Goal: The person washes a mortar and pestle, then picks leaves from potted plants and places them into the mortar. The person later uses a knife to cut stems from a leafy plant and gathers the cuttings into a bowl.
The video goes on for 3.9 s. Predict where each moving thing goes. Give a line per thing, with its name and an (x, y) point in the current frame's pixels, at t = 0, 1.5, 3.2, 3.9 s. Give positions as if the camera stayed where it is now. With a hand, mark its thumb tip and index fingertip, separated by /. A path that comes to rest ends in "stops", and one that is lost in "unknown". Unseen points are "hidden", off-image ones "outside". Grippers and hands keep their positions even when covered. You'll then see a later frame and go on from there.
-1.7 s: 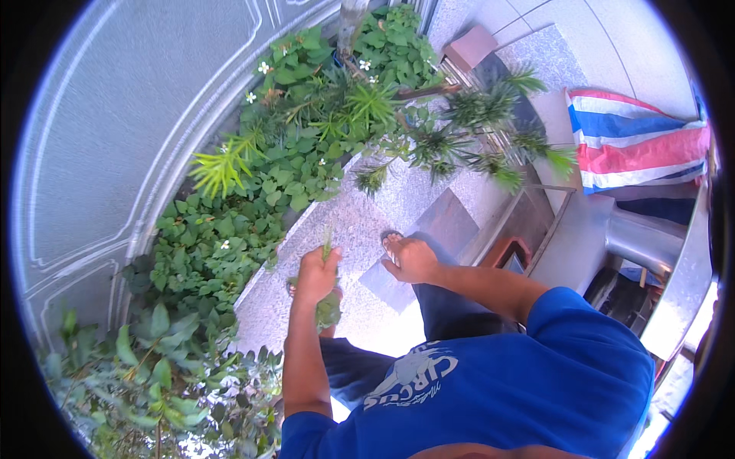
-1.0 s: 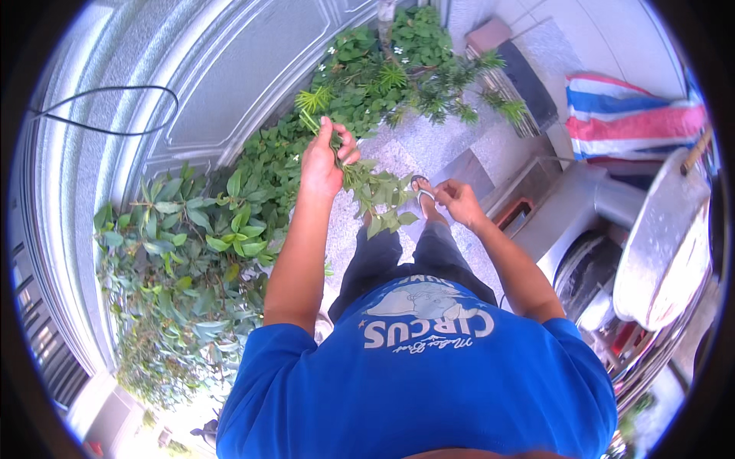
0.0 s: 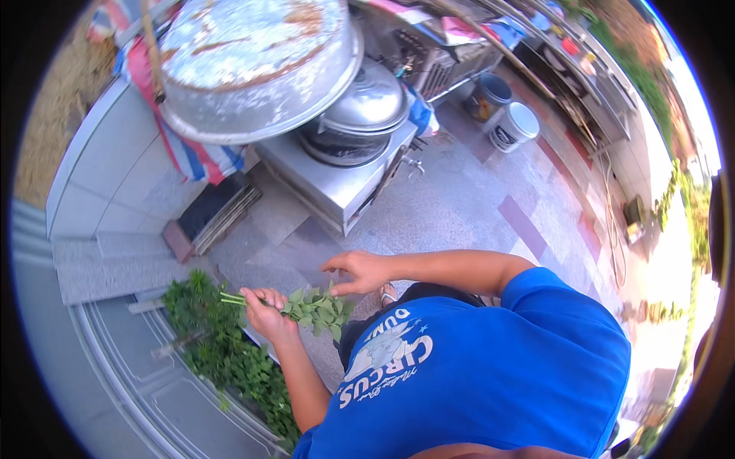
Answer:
bunch of leafy green stems: (304, 308) (473, 193) (545, 129) (558, 98)
left hand: (240, 288)/(260, 298) (480, 151)/(475, 167) (545, 108)/(543, 115) (556, 83)/(556, 88)
right hand: (339, 291)/(331, 269) (526, 290)/(524, 294) (589, 192)/(589, 195) (593, 156)/(593, 159)

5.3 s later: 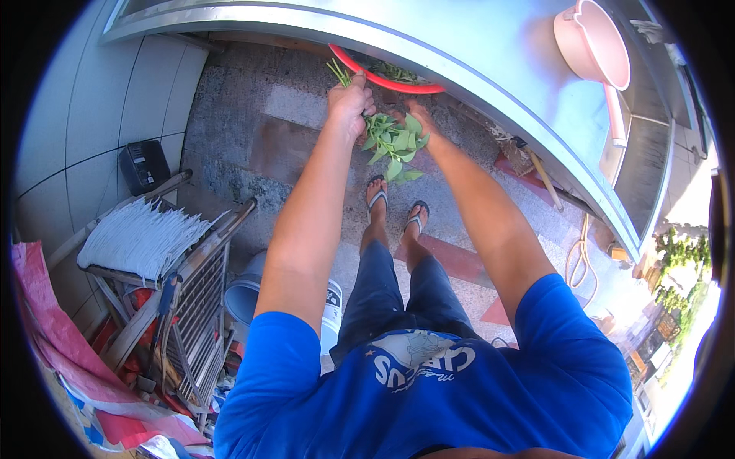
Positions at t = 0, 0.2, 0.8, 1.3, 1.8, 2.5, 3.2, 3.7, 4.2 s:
bunch of leafy green stems: (385, 132) (385, 132) (388, 124) (371, 135) (352, 246) (446, 354) (415, 394) (428, 393) (397, 403)
dark knife with wooden handle: hidden hidden (399, 109) (438, 190) (447, 184) (372, 302) (331, 405) (311, 426) (304, 432)
left hand: (364, 69)/(364, 79) (365, 71)/(363, 81) (368, 63)/(367, 71) (349, 78)/(350, 86) (323, 191)/(334, 205) (406, 352)/(420, 350) (385, 401)/(394, 394) (404, 399)/(411, 393) (377, 406)/(383, 403)
right hand: (394, 113)/(401, 101) (378, 95)/(381, 92) (400, 146)/(396, 142) (455, 237)/(461, 234) (477, 224)/(480, 209) (413, 297)/(418, 289) (351, 401)/(348, 397) (316, 423)/(314, 421) (308, 433)/(307, 428)

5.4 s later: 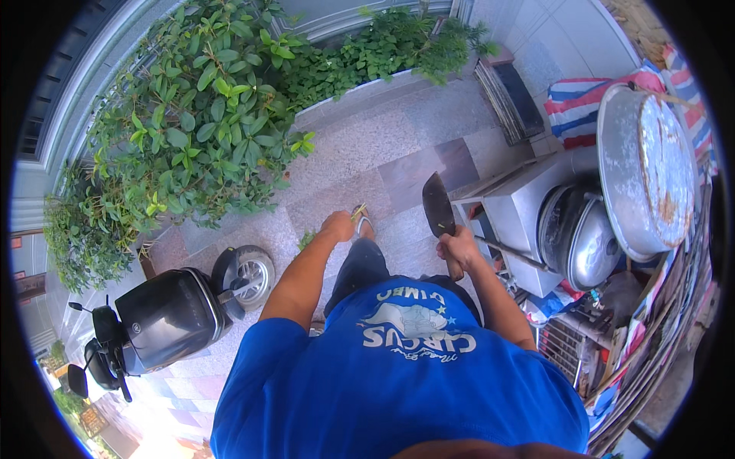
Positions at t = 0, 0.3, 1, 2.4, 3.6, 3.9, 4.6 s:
bunch of leafy green stems: (309, 240) (311, 179) (333, 101) (305, 91) (311, 98) stops
dark knife with wooden handle: (440, 215) (435, 162) (409, 110) (361, 78) (367, 76) (363, 78) (357, 80)
left hand: (356, 222)/(347, 224) (363, 168)/(353, 170) (365, 93)/(364, 98) (324, 87)/(323, 86) (334, 92)/(333, 91) stops
right hand: (442, 241)/(442, 238) (438, 185)/(438, 184) (417, 124)/(417, 125) (369, 83)/(371, 83) (376, 79)/(379, 76) (374, 81)/(376, 79) (367, 85)/(371, 85)

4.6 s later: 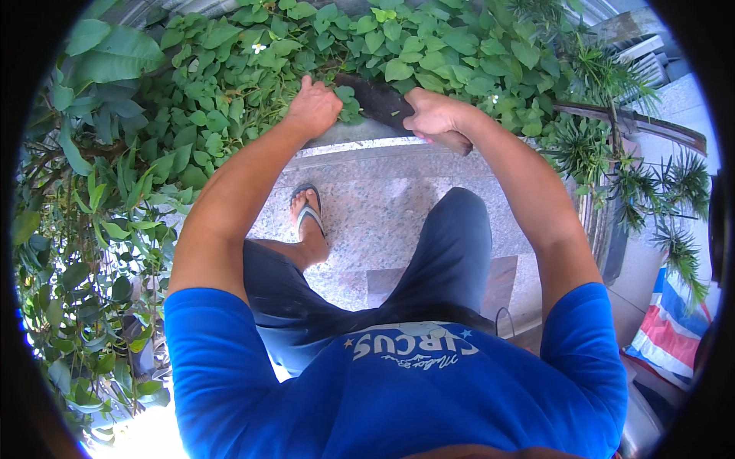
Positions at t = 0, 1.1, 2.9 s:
bunch of leafy green stems: (273, 107) (255, 112) (235, 121)
dark knife with wooden handle: (388, 106) (372, 110) (353, 103)
left hand: (327, 110)/(323, 111) (303, 108)/(306, 102) (287, 103)/(287, 91)
right hand: (408, 126)/(416, 129) (381, 119)/(384, 118) (376, 123)/(381, 122)

